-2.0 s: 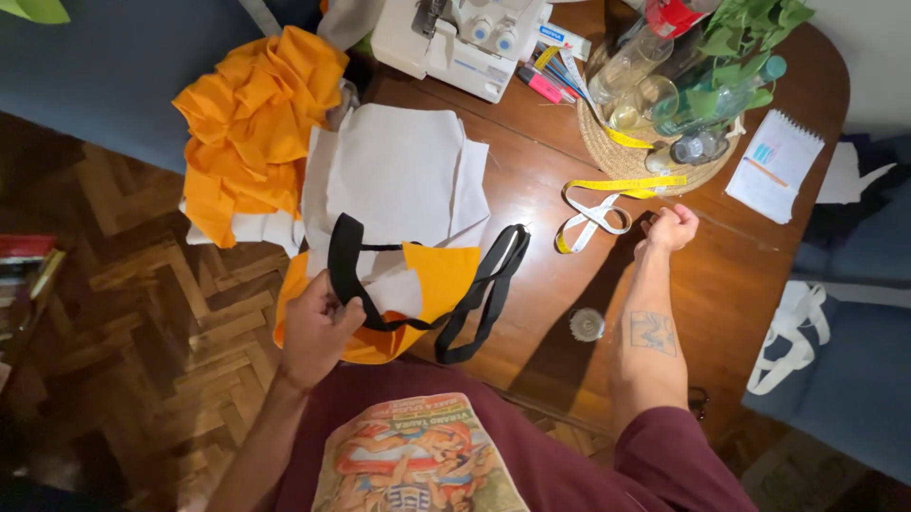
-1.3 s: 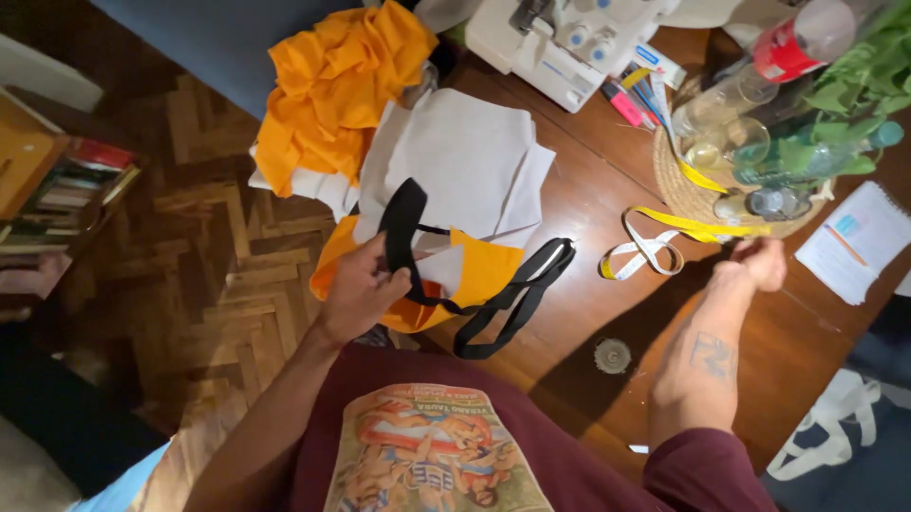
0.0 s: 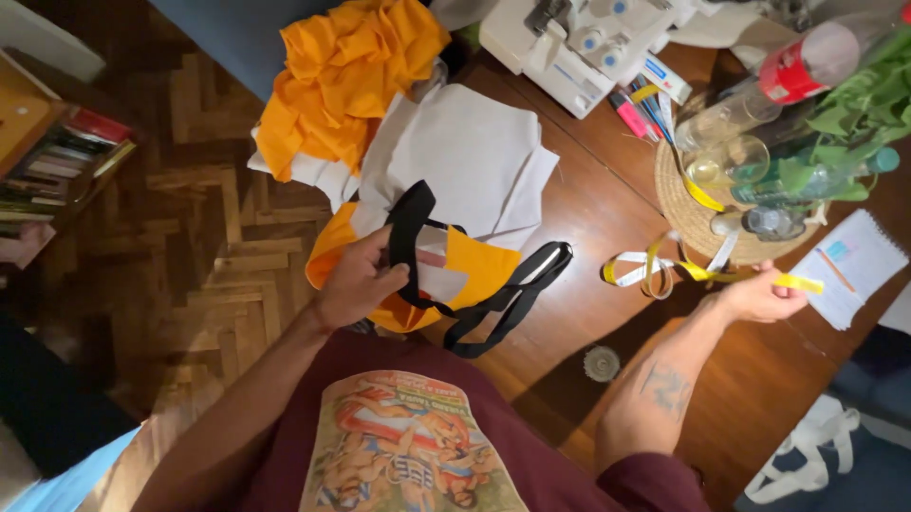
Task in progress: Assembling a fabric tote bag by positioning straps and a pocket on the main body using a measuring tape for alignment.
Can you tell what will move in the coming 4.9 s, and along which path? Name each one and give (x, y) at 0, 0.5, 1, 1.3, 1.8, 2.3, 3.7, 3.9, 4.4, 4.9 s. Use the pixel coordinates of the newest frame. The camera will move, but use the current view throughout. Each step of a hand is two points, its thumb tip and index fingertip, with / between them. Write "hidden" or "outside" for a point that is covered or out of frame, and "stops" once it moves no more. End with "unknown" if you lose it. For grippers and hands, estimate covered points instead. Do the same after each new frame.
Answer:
orange and white fabric tote bag: (424, 273) (414, 274) (400, 285) (402, 278) (401, 281) (400, 285) (400, 289) (402, 288) (426, 287) (433, 285)
black webbing strap: (404, 239) (390, 228) (387, 234) (388, 230) (390, 233) (390, 234) (395, 236) (397, 235) (410, 244) (419, 244)
yellow and white measuring tape: (669, 267) (627, 274) (604, 276) (609, 277) (610, 278) (611, 280) (611, 281) (613, 282) (635, 273) (641, 272)
left hand: (414, 270)/(428, 240) (395, 254)/(398, 250) (395, 262)/(403, 253) (397, 265)/(408, 245) (396, 266)/(409, 242) (399, 263)/(389, 270) (409, 268)/(376, 277) (408, 270)/(377, 277) (414, 274)/(392, 274) (424, 279)/(397, 281)
right hand: (776, 276)/(788, 281) (504, 246)/(492, 256) (436, 271)/(451, 230) (443, 269)/(460, 232) (440, 270)/(455, 233) (442, 270)/(457, 231) (442, 275)/(458, 232) (445, 281)/(463, 229) (693, 232)/(730, 211) (635, 387)/(645, 385)

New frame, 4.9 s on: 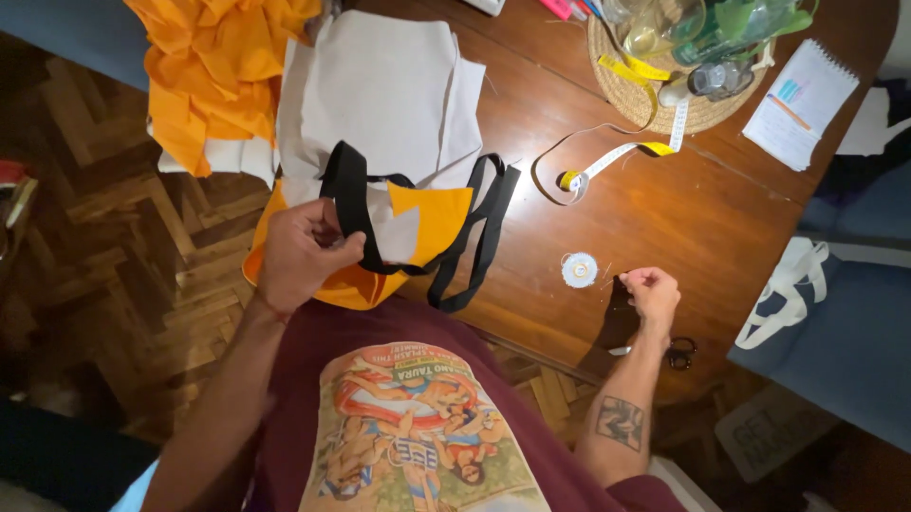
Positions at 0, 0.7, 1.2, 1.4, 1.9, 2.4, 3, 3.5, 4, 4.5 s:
orange and white fabric tote bag: (382, 239) (370, 241) (351, 245) (345, 241) (343, 242) (353, 239) (351, 233) (354, 232) (351, 238) (347, 240)
black webbing strap: (352, 199) (344, 195) (337, 186) (333, 183) (340, 183) (359, 187) (368, 192) (368, 191) (354, 195) (347, 194)
left hand: (370, 236)/(341, 246) (364, 230)/(337, 237) (358, 219)/(341, 233) (355, 217)/(338, 234) (355, 218)/(338, 239) (362, 225)/(343, 237) (357, 226)/(347, 244) (362, 231)/(352, 241) (367, 224)/(356, 223) (349, 226)/(352, 241)
right hand: (620, 278)/(629, 274) (629, 256)/(632, 252) (375, 254)/(371, 240) (368, 248)/(363, 234) (370, 241)/(363, 231) (383, 236)/(380, 225) (382, 230)/(378, 228) (380, 226)/(379, 224) (402, 210)/(377, 217) (386, 214)/(370, 216)

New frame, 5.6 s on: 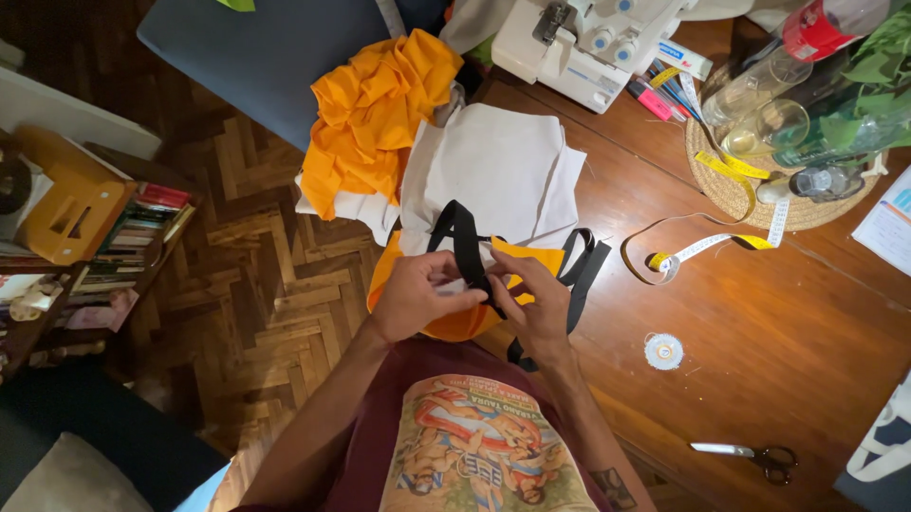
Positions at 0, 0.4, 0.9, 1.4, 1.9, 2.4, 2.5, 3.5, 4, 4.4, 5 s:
orange and white fabric tote bag: (467, 284) (464, 280) (463, 292) (461, 291) (462, 267) (497, 239) (499, 238) (486, 228) (482, 228) (490, 233) (491, 235)
black webbing strap: (467, 249) (439, 231) (446, 237) (431, 225) (482, 175) (545, 128) (544, 128) (524, 141) (518, 131) (523, 125) (516, 110)
left hand: (490, 296)/(475, 284) (448, 244)/(435, 234) (460, 273)/(451, 256) (445, 259)/(435, 246) (490, 193)/(478, 169) (514, 129)/(512, 114) (505, 150)/(502, 129) (510, 259)/(520, 220) (518, 225)/(526, 200) (530, 220)/(538, 174) (496, 164)/(508, 151)
right hand: (491, 281)/(496, 249) (503, 275)/(512, 244) (507, 267)/(502, 264) (487, 307)/(485, 270) (515, 252)/(521, 250) (573, 216)/(572, 226) (577, 212)/(575, 221) (512, 252)/(542, 223) (512, 244)/(537, 219) (516, 237)/(523, 215) (515, 240)/(519, 228)

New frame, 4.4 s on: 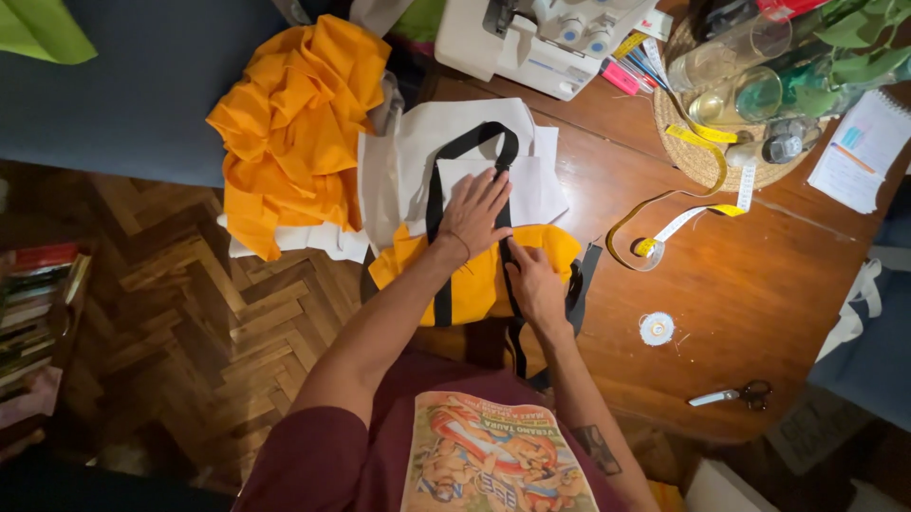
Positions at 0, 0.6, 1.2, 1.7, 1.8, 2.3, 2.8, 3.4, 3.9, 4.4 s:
orange and white fabric tote bag: (477, 259) (476, 257) (472, 257) (473, 256) (473, 260) (459, 261) (432, 288) (430, 303) (443, 317) (461, 337)
black webbing strap: (507, 159) (505, 158) (484, 165) stops
left hand: (513, 231)/(514, 182) (472, 190)/(482, 172) (413, 223)/(409, 221) (387, 220)/(407, 217) (382, 225)/(386, 221) (521, 274)/(489, 272) (470, 345)/(495, 322) (441, 346)/(451, 310) (410, 295)/(391, 301) (503, 476)/(494, 470)
right hand: (508, 262)/(509, 236) (503, 258)/(503, 243) (523, 229)/(543, 224) (547, 255)/(552, 245) (559, 275)/(555, 256) (553, 231)/(559, 209) (480, 284)/(488, 281) (480, 257)/(479, 248) (481, 282)/(475, 284) (516, 261)/(505, 261)

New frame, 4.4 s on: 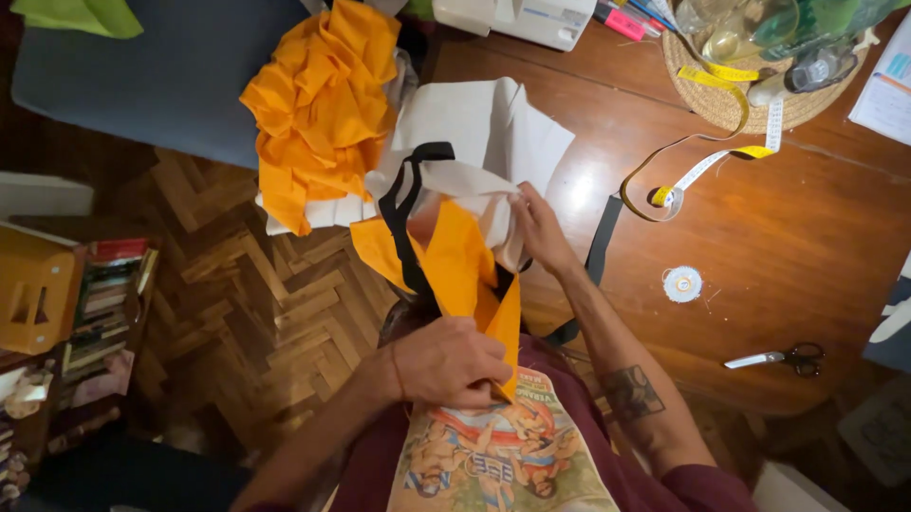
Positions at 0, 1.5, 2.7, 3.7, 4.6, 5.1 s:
orange and white fabric tote bag: (455, 263) (444, 269) (478, 274) (496, 262) (500, 271) (506, 272)
left hand: (494, 387)/(484, 380) (385, 233)/(368, 234) (457, 214)/(474, 208) (441, 229)/(459, 199) (453, 241)/(452, 221) (460, 238)/(460, 220)
right hand: (513, 197)/(504, 200) (503, 279)/(524, 272) (539, 272)/(536, 270) (562, 267)/(570, 256) (567, 271)/(578, 269) (571, 270)/(581, 268)

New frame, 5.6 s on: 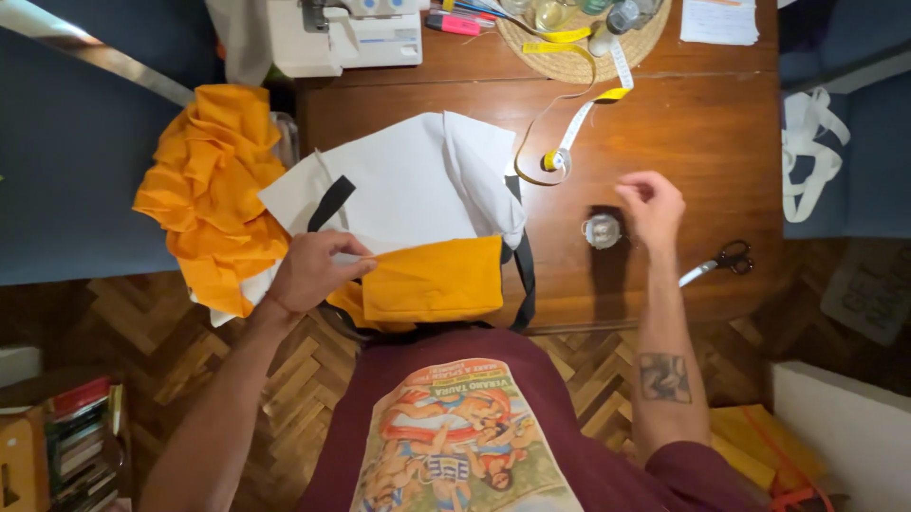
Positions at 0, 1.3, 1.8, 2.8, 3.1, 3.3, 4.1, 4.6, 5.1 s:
orange and white fabric tote bag: (431, 276) (434, 283) (433, 282) (436, 280) (435, 280) (434, 281) (433, 283) (439, 289) (447, 288)
left hand: (380, 268)/(372, 256) (392, 269)/(388, 265) (392, 268)/(385, 266) (394, 260)/(393, 265) (393, 259)/(397, 262) (393, 258)/(397, 263) (404, 266)/(400, 263) (404, 273)/(405, 236) (405, 239)/(400, 220)
right hand: (614, 187)/(622, 178) (406, 295)/(403, 286) (398, 297)/(398, 287) (396, 285)/(398, 274) (398, 285)/(397, 276) (398, 282)/(398, 274) (399, 280)/(409, 263) (419, 280)/(418, 269) (476, 265)/(478, 257)

